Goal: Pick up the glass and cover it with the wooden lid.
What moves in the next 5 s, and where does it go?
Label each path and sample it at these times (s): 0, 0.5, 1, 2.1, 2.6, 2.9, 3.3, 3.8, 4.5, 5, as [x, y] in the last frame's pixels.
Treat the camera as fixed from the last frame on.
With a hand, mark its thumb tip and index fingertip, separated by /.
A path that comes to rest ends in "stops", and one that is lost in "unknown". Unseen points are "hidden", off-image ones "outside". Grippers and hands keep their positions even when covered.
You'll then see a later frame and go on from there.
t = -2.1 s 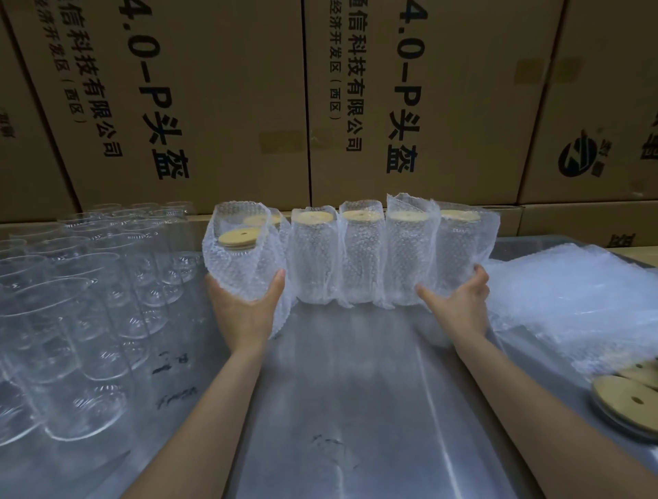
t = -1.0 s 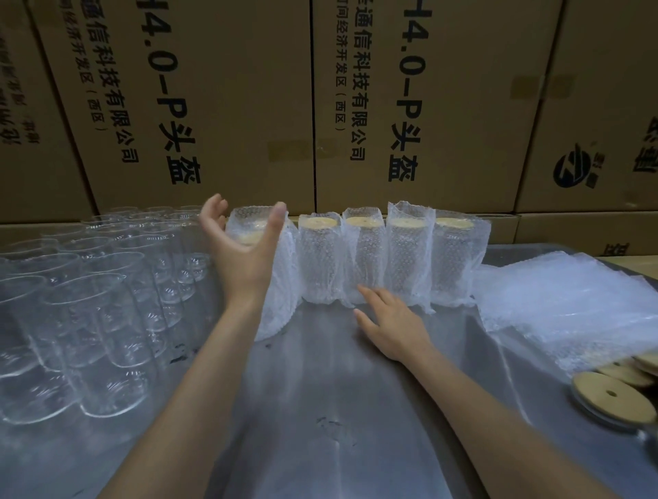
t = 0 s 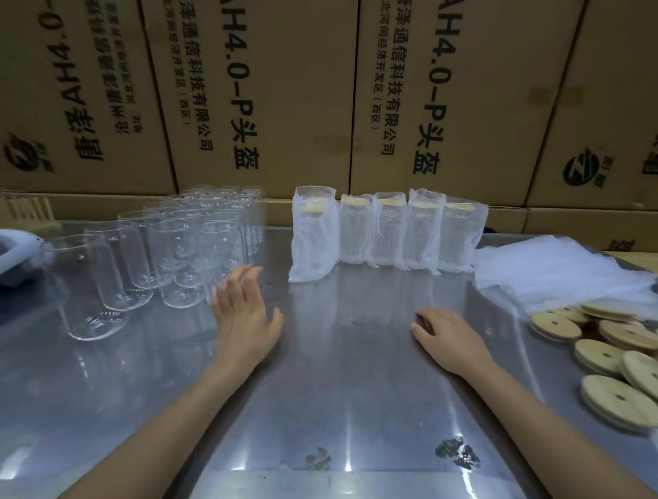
clear drinking glass: [84, 288] [84, 288] [174, 293] [390, 309] [394, 309] [396, 308] stops
round wooden lid: [555, 326] [555, 326] [555, 326] [555, 326] [558, 325] [462, 319] [453, 300] [401, 248] [403, 258] [403, 258]
left hand: [271, 309]/[254, 270] [172, 271]/[109, 231] [197, 273]/[189, 266] [403, 317]/[387, 295] [409, 344]/[387, 295] [409, 343]/[388, 295] [411, 344]/[389, 297] stops
right hand: [412, 321]/[417, 313] [413, 320]/[415, 312] [412, 322]/[414, 318] [403, 311]/[399, 283] [490, 312]/[528, 313] [448, 321]/[456, 311] [439, 297]/[445, 295] [390, 255]/[392, 240] [384, 270]/[391, 257] [450, 290]/[456, 286]

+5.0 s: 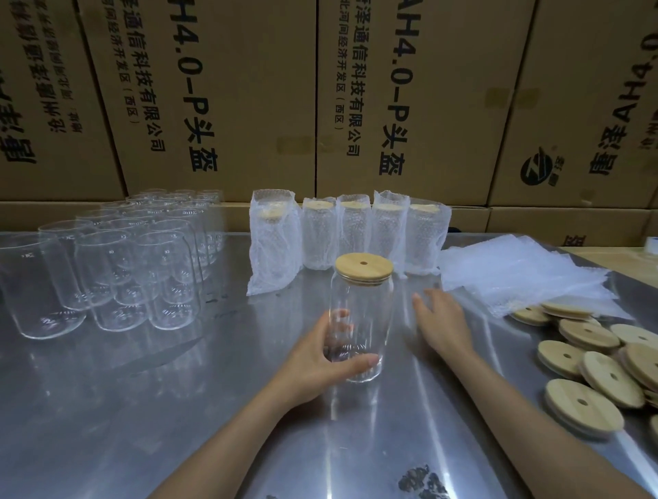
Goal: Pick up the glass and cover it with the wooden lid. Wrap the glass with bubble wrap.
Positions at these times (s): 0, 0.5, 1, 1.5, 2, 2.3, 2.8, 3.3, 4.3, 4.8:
clear drinking glass: [361, 324] [365, 325] [366, 325] [365, 325] [365, 324] [364, 323] [390, 304] [394, 299] [352, 311] [355, 308]
round wooden lid: [363, 266] [370, 266] [370, 267] [368, 265] [368, 265] [368, 264] [414, 257] [447, 283] [402, 303] [406, 315]
bubble wrap pouch: [508, 271] [508, 271] [509, 268] [465, 239] [334, 284] [282, 281] [297, 333] [286, 326] [292, 303] [318, 305]
left hand: [376, 360]/[354, 313] [378, 362]/[359, 314] [380, 362]/[360, 315] [375, 319]/[321, 255] [281, 281]/[285, 281] [268, 299]/[264, 301] [284, 319]/[246, 271] [317, 332]/[313, 346] [358, 309]/[365, 304] [251, 265]/[233, 274]
right hand: [415, 296]/[421, 290] [430, 287]/[446, 278] [461, 282]/[457, 275] [390, 254]/[380, 229] [314, 320]/[302, 299] [348, 284]/[367, 242] [378, 276]/[419, 248] [425, 271]/[421, 273] [377, 306]/[373, 300] [384, 305]/[379, 302]

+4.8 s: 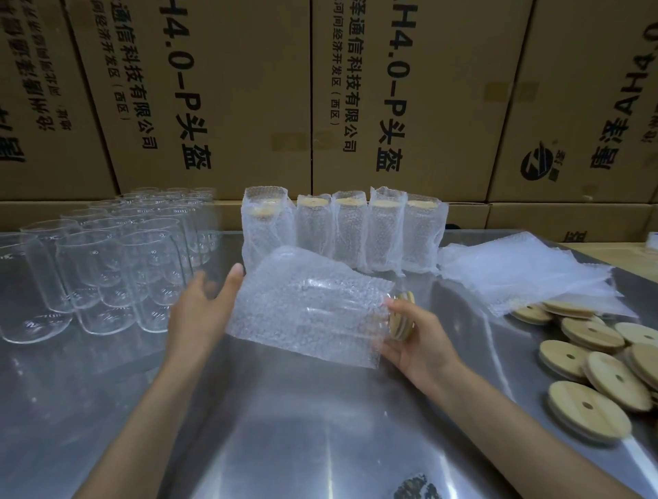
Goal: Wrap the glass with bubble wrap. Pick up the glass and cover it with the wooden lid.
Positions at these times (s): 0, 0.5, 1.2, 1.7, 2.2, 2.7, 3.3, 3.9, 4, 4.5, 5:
bubble-wrapped glass with wooden lid: [267, 229] [267, 229] [267, 229] [267, 229] [267, 229] [267, 229] [267, 229] [261, 241] [263, 241] [265, 248] [265, 248]
clear drinking glass: [350, 309] [347, 311] [331, 282] [375, 298] [387, 319] [334, 307] [347, 252] [314, 245] [311, 244] [310, 250] [310, 250]
round wooden lid: [402, 316] [399, 323] [373, 249] [421, 264] [414, 264] [324, 251] [356, 214] [313, 212] [307, 212] stops
bubble wrap pouch: [311, 307] [335, 317] [334, 293] [369, 308] [384, 326] [332, 307] [345, 252] [314, 245] [311, 244] [310, 251] [310, 251]
left hand: [240, 265]/[223, 275] [309, 312]/[297, 292] [314, 288]/[329, 287] [372, 338]/[350, 293] [388, 365]/[371, 303] [361, 323]/[333, 265] [271, 287]/[235, 271] [270, 278]/[247, 256] [275, 279]/[249, 255] [267, 278]/[231, 255] [247, 309]/[240, 270]
right hand: [379, 306]/[375, 303] [383, 311]/[364, 301] [439, 272]/[406, 268] [395, 274]/[362, 272] [390, 295]/[386, 260] [320, 388]/[338, 290] [317, 279]/[357, 263] [295, 269]/[334, 253] [292, 269]/[332, 249] [291, 275]/[345, 249] [330, 309]/[347, 292]

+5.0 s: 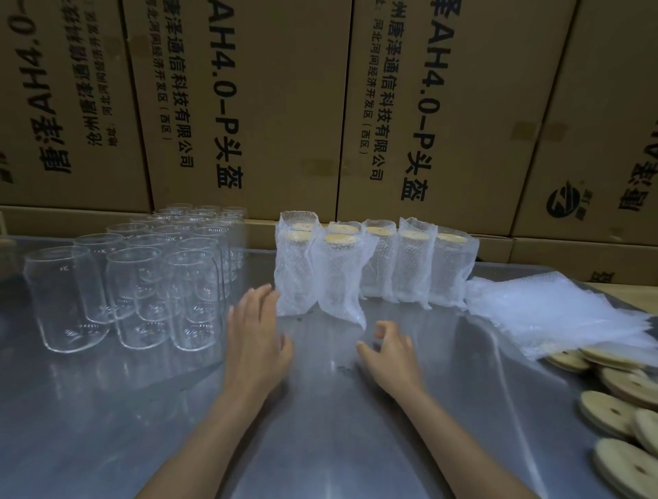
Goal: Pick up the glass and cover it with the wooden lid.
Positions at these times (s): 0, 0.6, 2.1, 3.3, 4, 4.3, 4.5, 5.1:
clear drinking glass: [192, 300] [195, 300] [403, 350] [402, 350] [404, 355] stops
round wooden lid: [611, 414] [611, 414] [611, 414] [479, 301] [417, 298] stops
left hand: [280, 334]/[276, 294] [217, 297]/[204, 284] [398, 386]/[383, 348] [395, 392]/[380, 348] [399, 393]/[384, 352] [400, 393]/[385, 353] [400, 395]/[385, 354] [405, 400]/[386, 358]
right hand: [360, 339]/[376, 323] [359, 382]/[365, 367] [492, 351]/[537, 333] [461, 297]/[459, 282] [393, 305]/[398, 292] [388, 314]/[396, 293] [432, 306]/[423, 277] [506, 336]/[506, 314]

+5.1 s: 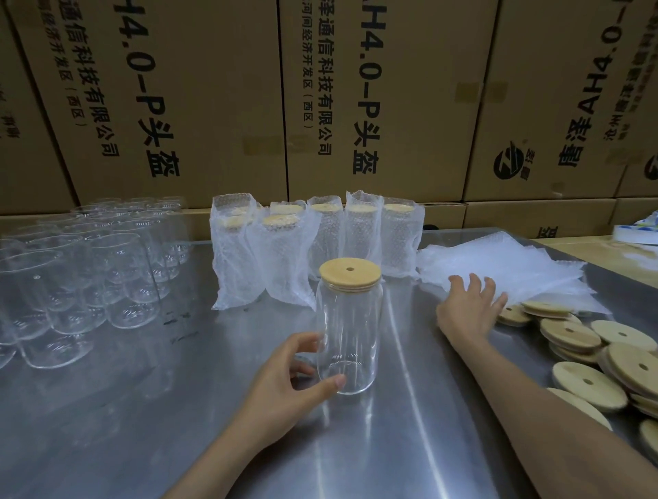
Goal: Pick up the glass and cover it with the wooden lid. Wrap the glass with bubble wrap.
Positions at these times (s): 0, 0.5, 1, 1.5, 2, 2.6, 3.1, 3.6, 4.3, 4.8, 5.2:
clear drinking glass: [349, 333] [352, 333] [351, 335] [352, 334] [346, 344] [346, 344] [349, 338] [356, 335] [345, 317] [319, 331] [303, 335]
round wooden lid: [350, 273] [354, 272] [353, 271] [354, 271] [347, 275] [347, 275] [356, 272] [370, 270] [400, 295] [384, 310] [367, 316]
bubble wrap pouch: [493, 269] [490, 272] [493, 289] [453, 266] [359, 209] [256, 259] [201, 296] [194, 377] [203, 382] [196, 397] [162, 383]
bubble wrap pouch: hidden hidden [474, 306] [450, 317] [496, 354] stops
left hand: [347, 382]/[327, 340] [345, 377]/[330, 338] [343, 380]/[329, 338] [346, 377]/[327, 337] [297, 319]/[295, 281] [254, 291]/[265, 280] [218, 314]/[228, 278] [267, 319]/[257, 334] [262, 358]/[264, 378] [253, 305]/[256, 309] [343, 343]/[346, 315]
right hand: [453, 300]/[454, 278] [461, 285]/[462, 291] [450, 309]/[471, 318] [485, 280]/[476, 285] [395, 261]/[402, 263] [371, 277]/[367, 244] [332, 308]/[353, 263] [342, 301]/[369, 263] [382, 275]/[382, 268] [352, 302]/[363, 295] [336, 309]/[342, 315]

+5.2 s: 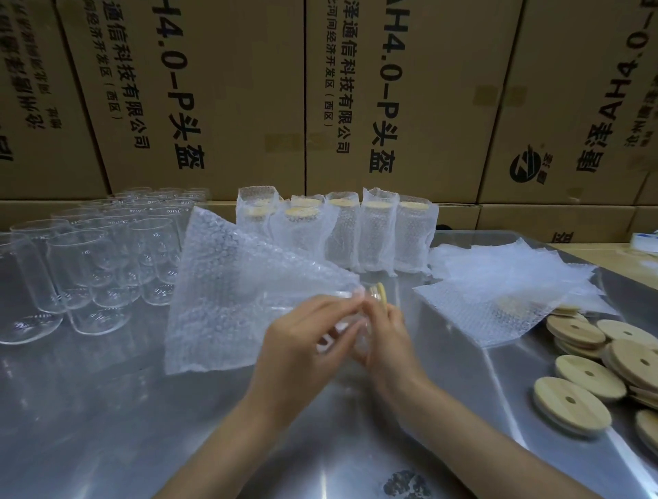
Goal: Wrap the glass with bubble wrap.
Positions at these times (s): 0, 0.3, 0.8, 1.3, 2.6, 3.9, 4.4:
bubble-wrapped glass with wooden lid: [257, 216] [257, 216] [257, 216] [257, 216] [257, 216] [257, 216] [257, 235]
clear drinking glass: [324, 312] [348, 292] [337, 316] [330, 309] [370, 302] [386, 261] [351, 245]
round wooden lid: [381, 300] [398, 317] [386, 321] [373, 316] [400, 254] [407, 227] [355, 213]
bubble wrap pouch: [252, 298] [302, 276] [316, 310] [324, 308] [359, 307] [382, 260] [353, 249]
left hand: [360, 319]/[364, 294] [246, 253]/[233, 219] [281, 292]/[290, 302] [310, 316]/[297, 287] [349, 349]/[344, 308] [258, 279]/[226, 262] [277, 277]/[246, 250]
right hand: [353, 291]/[357, 300] [392, 284]/[371, 302] [374, 291]/[351, 297] [369, 285]/[341, 288] [368, 282]/[365, 252] [354, 273]/[400, 260] [331, 260]/[373, 246]

